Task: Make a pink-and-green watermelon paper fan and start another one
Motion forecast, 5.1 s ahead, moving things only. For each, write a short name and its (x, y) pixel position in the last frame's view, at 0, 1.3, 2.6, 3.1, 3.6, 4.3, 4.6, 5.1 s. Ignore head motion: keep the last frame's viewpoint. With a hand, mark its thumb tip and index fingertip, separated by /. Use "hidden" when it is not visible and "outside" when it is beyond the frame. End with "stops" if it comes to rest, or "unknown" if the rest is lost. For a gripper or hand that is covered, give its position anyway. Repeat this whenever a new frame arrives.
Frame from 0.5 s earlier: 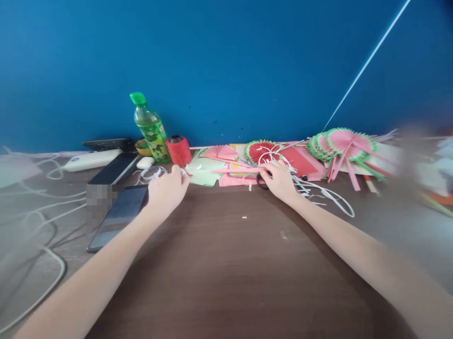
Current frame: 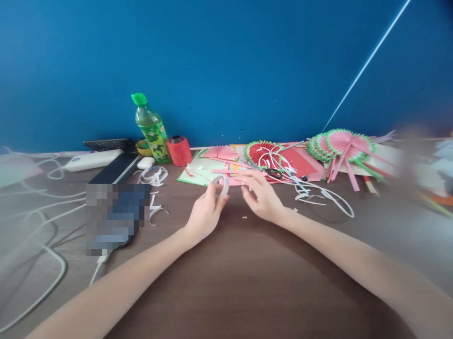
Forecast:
left hand: (225, 195)/(223, 192) (231, 204)/(234, 192) (228, 195)/(238, 197) (227, 196)/(237, 200) (226, 197)/(229, 205) (227, 197)/(230, 200) (229, 205)/(231, 200) (229, 201)/(231, 195)
right hand: (247, 186)/(234, 180) (238, 200)/(235, 191) (236, 194)/(234, 189) (232, 200)/(231, 200) (232, 201)/(233, 204) (234, 201)/(235, 206) (234, 201)/(235, 206) (233, 205)/(235, 210)

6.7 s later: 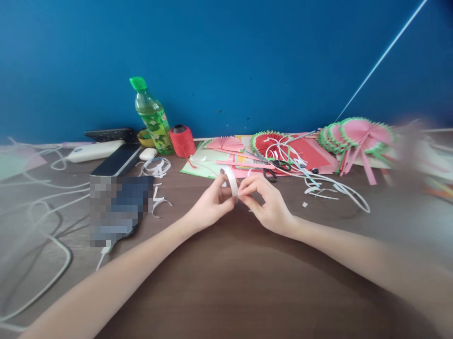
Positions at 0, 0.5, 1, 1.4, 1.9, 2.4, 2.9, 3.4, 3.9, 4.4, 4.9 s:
white double-sided tape roll: (228, 183) (230, 179) (228, 180) (229, 178) (222, 176) (224, 177) (230, 178) (221, 179) stops
strip of white double-sided tape: hidden hidden hidden hidden (228, 195) (238, 184) (243, 180) (236, 189) (229, 194) (228, 193) (228, 186)
left hand: (240, 199)/(239, 186) (237, 191)/(238, 176) (234, 195)/(233, 169) (233, 193)/(241, 187) (228, 180)/(233, 170) (233, 193)/(238, 173) (232, 187)/(241, 178) (230, 185)/(233, 181) (229, 186)/(229, 178) stops
right hand: (242, 196)/(243, 200) (241, 202)/(241, 207) (242, 199)/(241, 197) (244, 196)/(243, 195) (240, 210)/(236, 214) (248, 184)/(249, 186) (252, 174)/(252, 175) (248, 186)/(244, 187) (243, 201)/(238, 203) (244, 202)/(239, 204) (249, 188)/(246, 189)

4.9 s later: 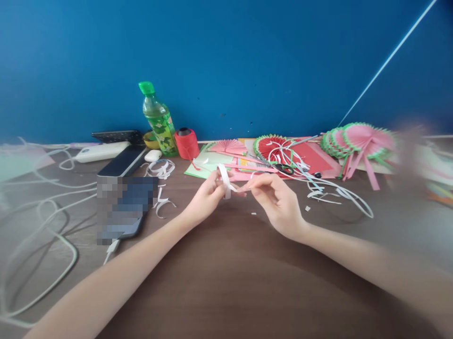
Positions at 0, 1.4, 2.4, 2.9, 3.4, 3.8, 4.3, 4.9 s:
white double-sided tape roll: (224, 181) (235, 181) (236, 182) (235, 180) (224, 177) (214, 188) stops
pink-and-green pleated paper fan: (228, 147) (228, 147) (228, 147) (228, 147) (228, 147) (228, 147) (231, 144) (230, 135)
strip of white double-sided tape: (234, 188) (248, 177) (242, 192) (239, 192) (248, 221) stops
left hand: (231, 185)/(233, 177) (233, 186)/(242, 192) (230, 186)/(236, 190) (230, 185)/(238, 188) (220, 180)/(221, 191) (217, 177)/(212, 184) (223, 147)/(226, 146) (220, 145)/(228, 133)
right hand: (254, 191)/(251, 191) (264, 173)/(263, 174) (257, 180)/(259, 184) (254, 186)/(255, 189) (250, 189)/(253, 192) stops

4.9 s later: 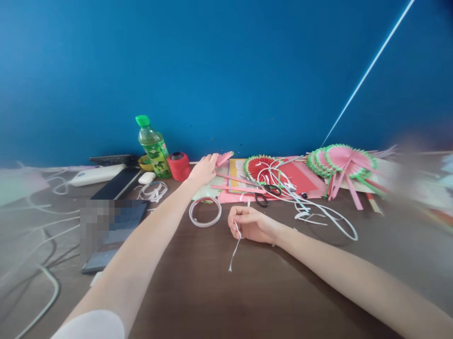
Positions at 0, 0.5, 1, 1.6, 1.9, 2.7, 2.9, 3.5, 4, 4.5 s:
pink-and-green pleated paper fan: (221, 160) (224, 181) (219, 185) (229, 187) (226, 203) stops
strip of white double-sided tape: (235, 250) (234, 251) (232, 238) (230, 221) (228, 212) (229, 205) stops
left hand: (211, 169)/(219, 157) (218, 184)/(222, 171) (218, 194)/(212, 171) (226, 202)/(225, 190) (230, 207)/(232, 200) (225, 210)/(233, 195) stops
right hand: (233, 219)/(236, 222) (233, 220)/(235, 224) (232, 217)/(235, 212) (238, 202)/(242, 195) (238, 203)/(241, 199) (244, 192)/(248, 189) stops

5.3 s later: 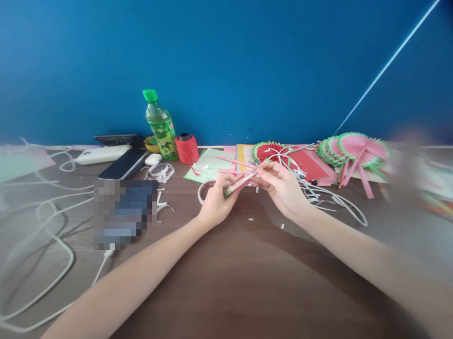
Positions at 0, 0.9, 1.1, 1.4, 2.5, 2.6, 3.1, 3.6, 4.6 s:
pink-and-green pleated paper fan: (241, 184) (241, 184) (241, 184) (243, 184) (244, 184) (244, 184) (245, 185) (249, 183) (253, 177)
left hand: (238, 190)/(236, 185) (240, 190)/(231, 193) (240, 190)/(231, 194) (240, 190)/(231, 194) (242, 194)/(234, 199) (243, 194)/(235, 199) (243, 195)/(235, 200) (244, 197)/(237, 204) (244, 198)/(256, 175)
right hand: (258, 171)/(261, 168) (260, 170)/(263, 168) (261, 169)/(263, 167) (261, 167)/(263, 166) (260, 173)/(261, 173) (260, 173)/(261, 173) (257, 175)/(259, 174) (258, 171)/(265, 164) (256, 171)/(264, 152)

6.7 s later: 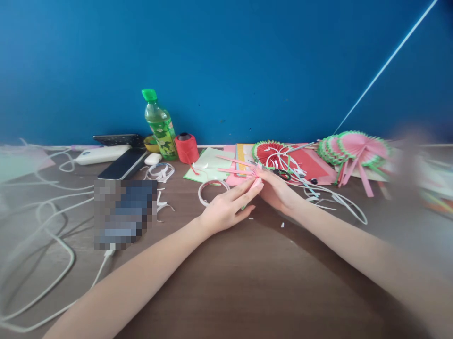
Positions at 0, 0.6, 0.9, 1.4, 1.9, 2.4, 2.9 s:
white double-sided tape roll: (213, 193) (213, 193) (213, 193) (213, 193) (216, 196) (236, 178) (239, 182)
pink-and-green pleated paper fan: (256, 185) (258, 183) (258, 182) (256, 178) (262, 184) (262, 199) (262, 200)
left hand: (251, 206)/(265, 187) (250, 205)/(267, 187) (248, 202)/(264, 183) (248, 201)/(251, 169) (229, 191)/(217, 195) (237, 190)/(241, 186) (240, 203)/(243, 205)

